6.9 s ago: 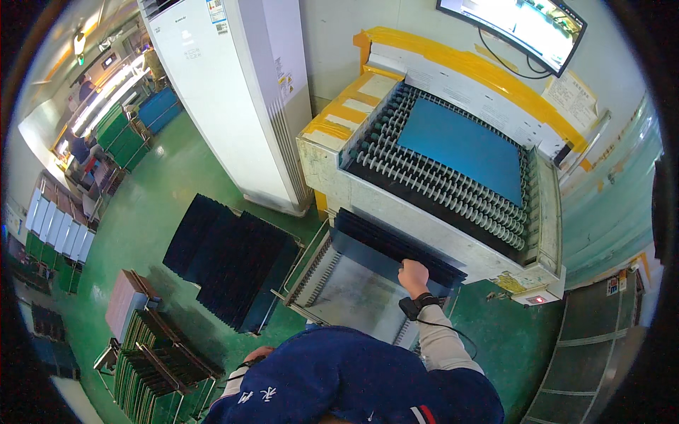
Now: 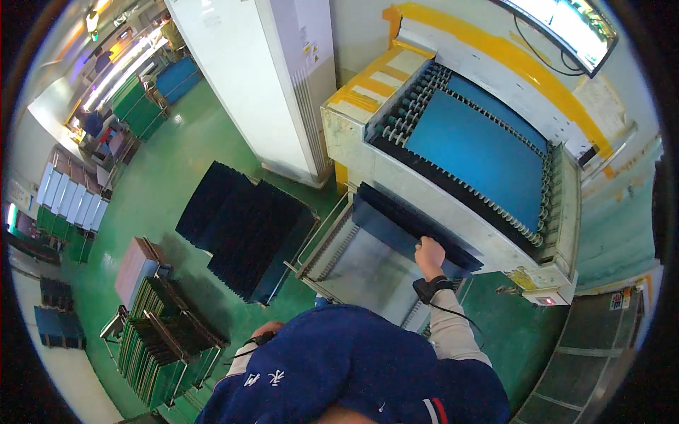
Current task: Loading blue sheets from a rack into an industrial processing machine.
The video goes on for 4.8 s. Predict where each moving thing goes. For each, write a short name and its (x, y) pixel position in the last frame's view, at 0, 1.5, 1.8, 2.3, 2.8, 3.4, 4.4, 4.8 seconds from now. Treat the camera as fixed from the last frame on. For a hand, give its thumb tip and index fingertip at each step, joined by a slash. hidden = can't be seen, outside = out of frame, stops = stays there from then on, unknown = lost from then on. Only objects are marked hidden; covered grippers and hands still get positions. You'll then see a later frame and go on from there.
blue sheet: (403, 236) (399, 241) (403, 236) (442, 189) (465, 192) (450, 190) (471, 189) (466, 196)
right hand: (418, 247)/(423, 244) (421, 248)/(425, 243) (430, 243)/(436, 232) (481, 230)/(482, 224) (486, 233)/(478, 226) (455, 237)/(456, 232) (454, 237)/(450, 239) (453, 236)/(450, 240)

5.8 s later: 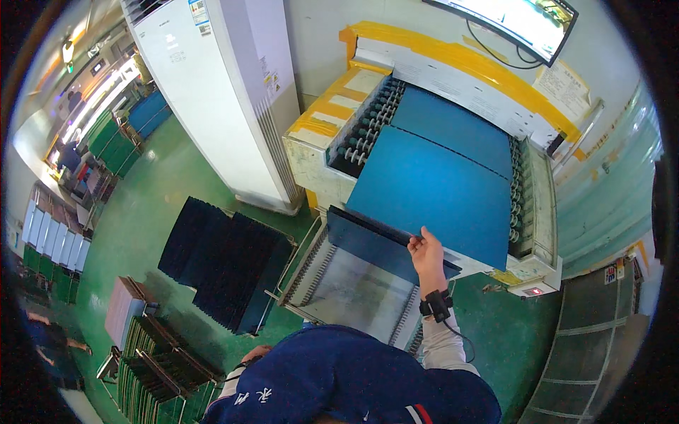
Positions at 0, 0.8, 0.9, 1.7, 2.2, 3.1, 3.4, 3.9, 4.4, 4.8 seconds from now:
blue sheet: (433, 192) (433, 188) (432, 187) (434, 184) (436, 181) (439, 174) (430, 170) stops
blue sheet: (382, 248) (382, 248) (382, 248) (382, 248) (382, 248) (382, 248) (382, 248) (373, 247) (362, 264) (360, 264)
right hand: (425, 228)/(422, 233) (425, 224)/(421, 227) (425, 222)/(421, 226) (425, 222)/(420, 224) (426, 217)/(420, 222) (426, 213)/(417, 217) (402, 232)/(403, 234) (390, 247)/(393, 241) (390, 249)/(392, 243) (389, 260)/(392, 240)

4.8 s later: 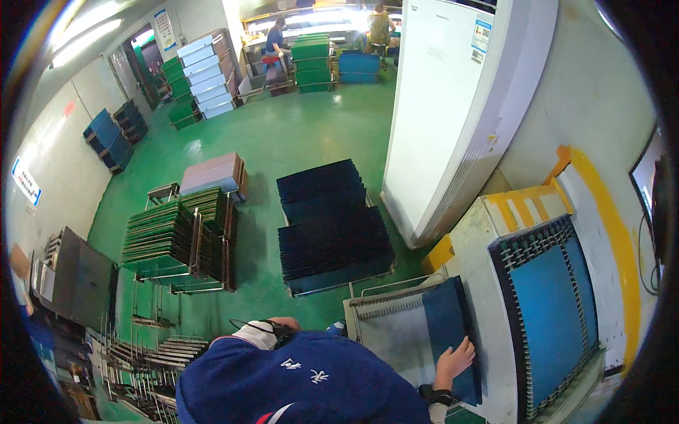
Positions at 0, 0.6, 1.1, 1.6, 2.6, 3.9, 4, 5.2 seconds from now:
blue sheet: (448, 337) (446, 336) (456, 329) (464, 341) (460, 336) (509, 349) (509, 348) (526, 339)
left hand: (295, 336)/(294, 338) (299, 338)/(299, 340) (292, 335)/(293, 334) (291, 328)/(291, 326) (300, 335)/(297, 333) (313, 320)/(315, 320) (313, 320)/(315, 320) (306, 320)/(305, 320)
right hand: (452, 350)/(469, 339) (447, 352)/(466, 340) (449, 348)/(468, 337) (450, 348)/(465, 338) (463, 345)/(468, 346) (474, 391)/(470, 390) (475, 389)/(470, 388) (493, 372)/(488, 372)

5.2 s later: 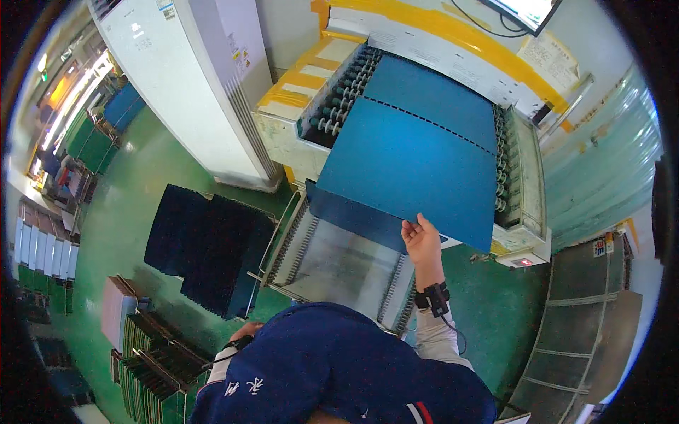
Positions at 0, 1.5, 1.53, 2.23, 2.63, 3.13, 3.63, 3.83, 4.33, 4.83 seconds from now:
blue sheet: (412, 170) (416, 156) (416, 156) (414, 151) (414, 149) (408, 147) stops
left hand: (266, 326)/(267, 326) (265, 329)/(266, 330) (265, 329)/(265, 330) (266, 333)/(266, 334) (267, 337)/(270, 340) (272, 338)/(272, 340) (271, 340)/(272, 341) (270, 342)/(272, 343) (273, 346)/(275, 342) (275, 342)/(279, 342)
right hand: (421, 215)/(418, 219) (422, 203)/(418, 208) (422, 203)/(418, 207) (424, 196)/(418, 200) (424, 191)/(414, 194) (378, 217)/(383, 209) (375, 229)/(378, 212) (372, 232)/(375, 215) (375, 225)/(381, 220) (379, 216)/(382, 207)

